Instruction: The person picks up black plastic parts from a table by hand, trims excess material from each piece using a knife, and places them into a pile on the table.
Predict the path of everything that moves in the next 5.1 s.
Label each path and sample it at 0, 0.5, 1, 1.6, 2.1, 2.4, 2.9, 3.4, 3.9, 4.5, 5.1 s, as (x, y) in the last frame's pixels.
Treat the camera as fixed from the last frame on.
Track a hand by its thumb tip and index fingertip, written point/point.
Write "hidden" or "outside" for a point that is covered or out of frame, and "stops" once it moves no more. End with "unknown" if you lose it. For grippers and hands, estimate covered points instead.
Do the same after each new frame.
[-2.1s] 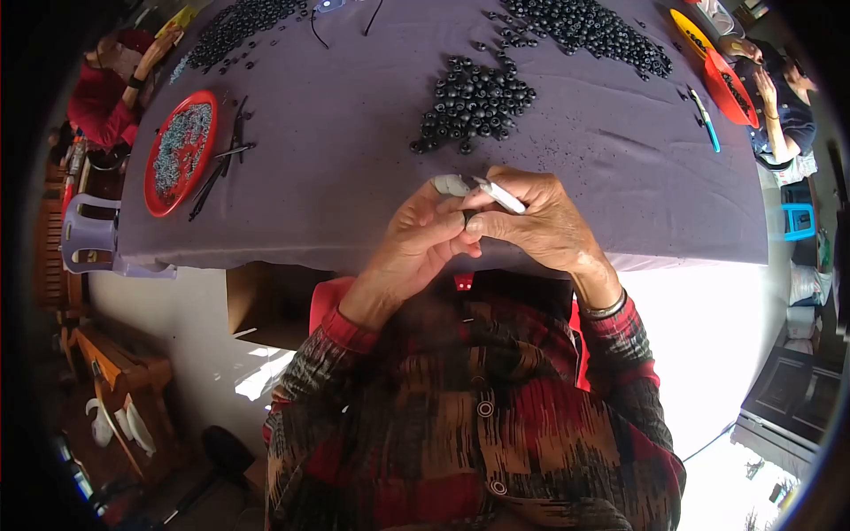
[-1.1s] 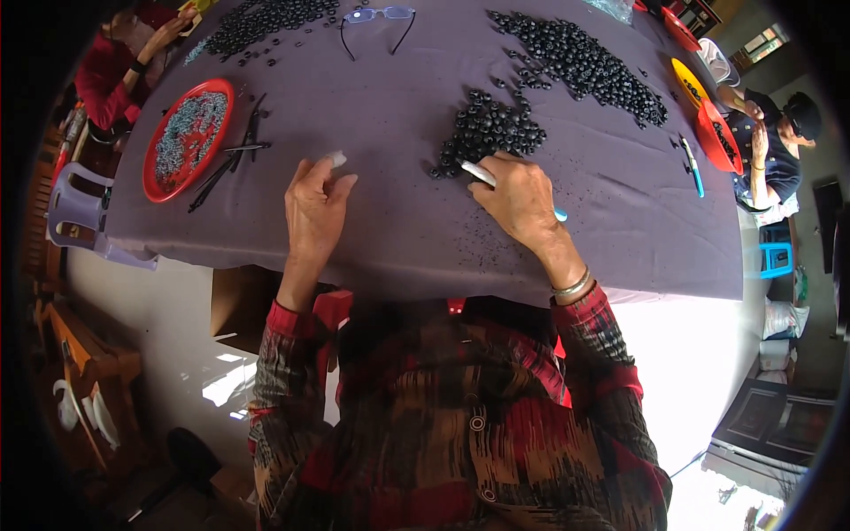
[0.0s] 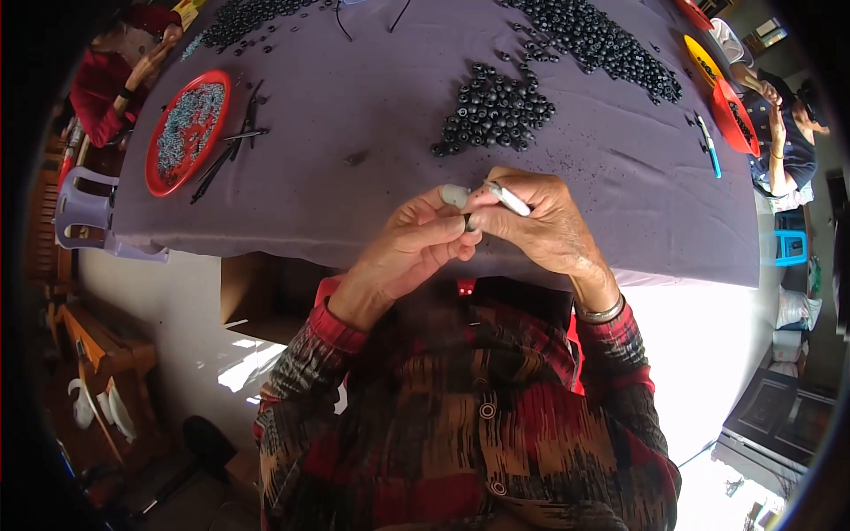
knife with white-wrapped blade and blue handle: (513, 202) (486, 223) (488, 223) (489, 223) (488, 223) (504, 199) (514, 219) (513, 200) (512, 156) (491, 150) (529, 210)
black plastic bead: hidden hidden hidden hidden hidden hidden hidden hidden hidden (461, 160) (480, 215)
left hand: (462, 216)/(473, 206) (436, 208)/(444, 194) (442, 212)/(453, 193) (440, 212)/(452, 195) (443, 210)/(450, 200) (454, 210)/(459, 201) (473, 223)/(479, 204) (475, 224)/(484, 206) (356, 159)/(351, 151) (383, 154)/(385, 143) (470, 213)/(488, 196)
right hand: (474, 220)/(470, 213) (478, 237)/(478, 206) (480, 236)/(480, 207) (483, 233)/(481, 203) (483, 231)/(480, 205) (502, 205)/(496, 182) (480, 235)/(474, 218) (484, 211)/(476, 225) (497, 172)/(504, 165) (468, 167)/(468, 156) (484, 228)/(481, 204)

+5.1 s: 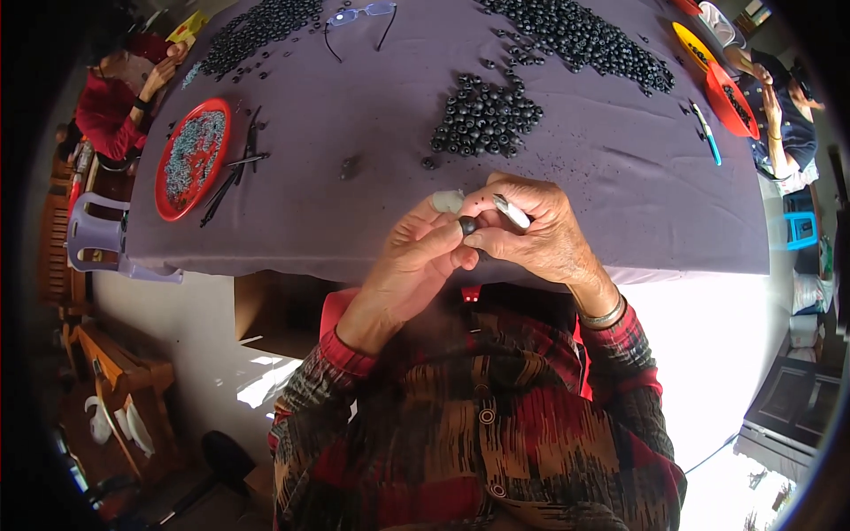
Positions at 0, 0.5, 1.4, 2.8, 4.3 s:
knife with white-wrapped blade and blue handle: (515, 215) (517, 199) (481, 230) (501, 223) (531, 212)
black plastic bead: (429, 163) (429, 163) (429, 163) (429, 163) (481, 219)
left hand: (457, 222)/(474, 204) (450, 225)/(459, 213) (436, 218)/(442, 205) (465, 235)/(469, 212) (467, 218)/(484, 200)
right hand: (471, 237)/(467, 213) (477, 220)/(469, 211) (476, 240)/(469, 216) (469, 242)/(463, 231) (485, 231)/(483, 206)

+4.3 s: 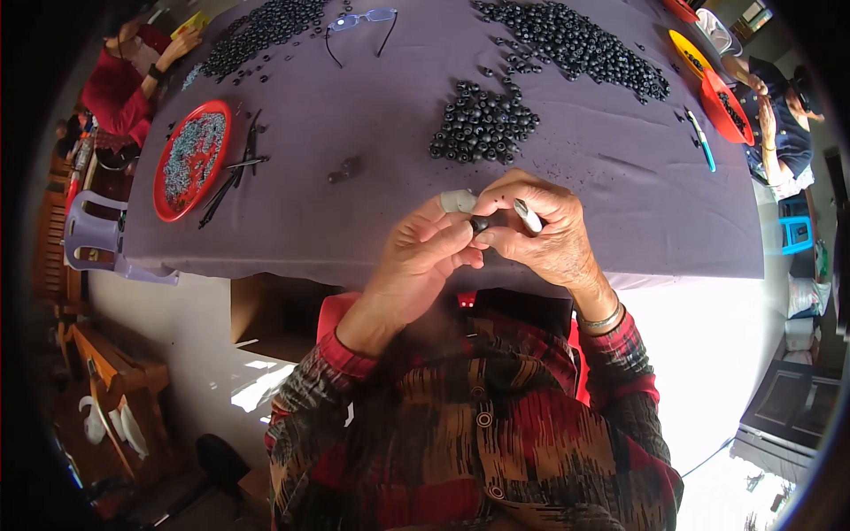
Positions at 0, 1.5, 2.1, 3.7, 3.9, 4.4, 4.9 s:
knife with white-wrapped blade and blue handle: (529, 218) (482, 238) (483, 237) (492, 145) (465, 147) (529, 195) (527, 227)
black plastic bead: (479, 224) (456, 228) (455, 226) (362, 208) hidden hidden hidden
black plastic bead: hidden hidden hidden hidden hidden (481, 211) (483, 244)
left hand: (466, 223)/(483, 205) (438, 222)/(445, 210) (437, 221)/(446, 211) (373, 211)/(373, 204) (347, 182)/(340, 172) (453, 211)/(468, 194) (473, 247)/(479, 227)
right hand: (483, 236)/(482, 212) (476, 252)/(471, 226) (479, 245)/(470, 225) (482, 166)/(486, 159) (470, 164)/(472, 151) (482, 224)/(480, 203) (484, 261)/(481, 232)

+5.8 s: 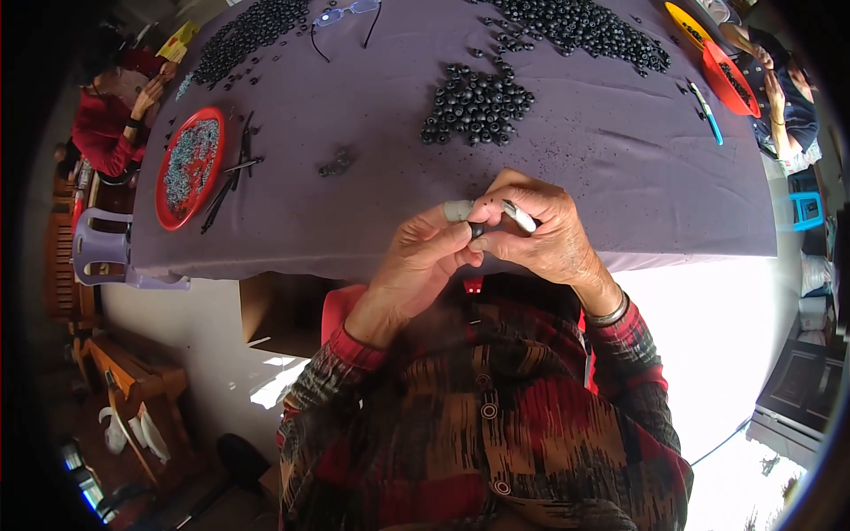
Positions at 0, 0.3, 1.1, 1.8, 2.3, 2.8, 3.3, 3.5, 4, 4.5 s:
knife with white-wrapped blade and blue handle: (522, 219) (518, 214) (481, 222) (484, 223) (483, 222) (491, 192) (500, 198) (497, 181) (497, 182) (499, 173)
black plastic bead: (475, 230) (476, 234) (457, 212) (458, 214) (460, 214) (472, 219) (466, 217) (470, 205) (470, 202) (470, 195)
left hand: (462, 225)/(479, 211) (465, 230)/(487, 217) (439, 208)/(448, 204) (441, 210)/(453, 202) (441, 211)/(451, 198) (458, 219)/(468, 209) (463, 217)/(467, 196) (458, 203)/(469, 191) (459, 197)/(466, 191) (457, 190)/(465, 189)
right hand: (479, 242)/(476, 218) (481, 246)/(478, 228) (477, 234)/(471, 212) (479, 231)/(476, 212) (480, 229)/(475, 213) (492, 196)/(487, 186) (473, 214)/(472, 216) (471, 196)/(467, 204) (469, 191)/(472, 197) (478, 183)/(477, 187)

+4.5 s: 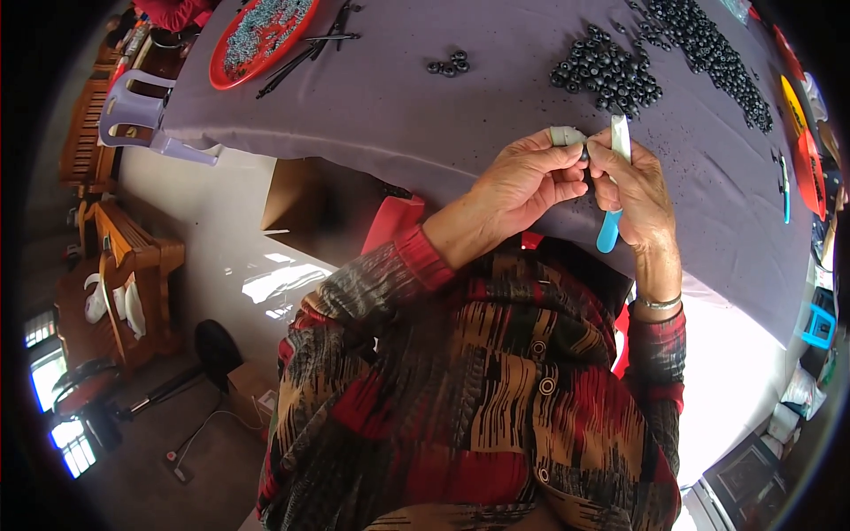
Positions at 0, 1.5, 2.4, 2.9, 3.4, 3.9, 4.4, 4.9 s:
knife with white-wrapped blade and blue handle: (620, 146) (659, 162) (556, 153) (677, 146) (635, 109) (582, 84) (652, 166) (645, 197)
black plastic bead: (584, 154) (597, 108) (517, 65) (468, 46) hidden hidden hidden hidden
black plastic bead: hidden hidden hidden hidden hidden hidden (605, 162) (600, 183)
left hand: (574, 143)/(581, 145) (593, 98)/(589, 99) (597, 123)/(597, 128) (469, 52)/(463, 45) (441, 57)/(440, 44) (527, 108)/(531, 102) (593, 148)/(609, 144) (585, 174)/(601, 165)
right hand: (597, 146)/(593, 150) (613, 158)/(616, 153) (539, 150)/(541, 140) (654, 143)/(670, 155) (618, 115)/(616, 104) (579, 100)/(581, 88) (596, 177)/(608, 153) (592, 197)/(603, 171)

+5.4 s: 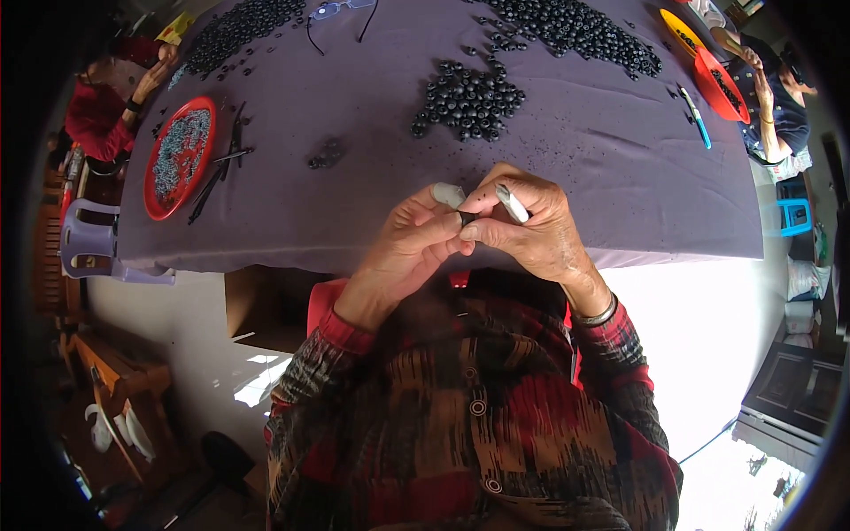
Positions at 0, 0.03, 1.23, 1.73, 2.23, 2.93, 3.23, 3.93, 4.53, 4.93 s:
knife with white-wrapped blade and blue handle: (514, 206) (513, 205) (478, 219) (474, 207) (513, 210) (524, 179) (529, 133) (484, 118) (499, 193) (501, 209)
black plastic bead: (467, 219) (467, 219) (448, 207) (457, 215) (455, 216) (437, 209) hidden hidden hidden hidden
black plastic bead: hidden hidden hidden hidden hidden hidden hidden hidden (454, 200) (457, 217)
left hand: (457, 215)/(466, 202) (457, 216)/(466, 203) (431, 203)/(440, 190) (448, 214)/(454, 204) (447, 213)/(456, 197) (432, 212)/(437, 192) (320, 170)/(315, 163) (359, 155)/(353, 144) (441, 201)/(448, 182) (442, 205)/(461, 202)
right hand: (468, 233)/(466, 212) (469, 235)/(467, 214) (469, 232)/(466, 200) (466, 220)/(466, 198) (474, 231)/(474, 194) (507, 186)/(515, 191) (515, 144)/(520, 141) (490, 127)/(494, 122) (467, 208)/(459, 194) (459, 234)/(457, 210)

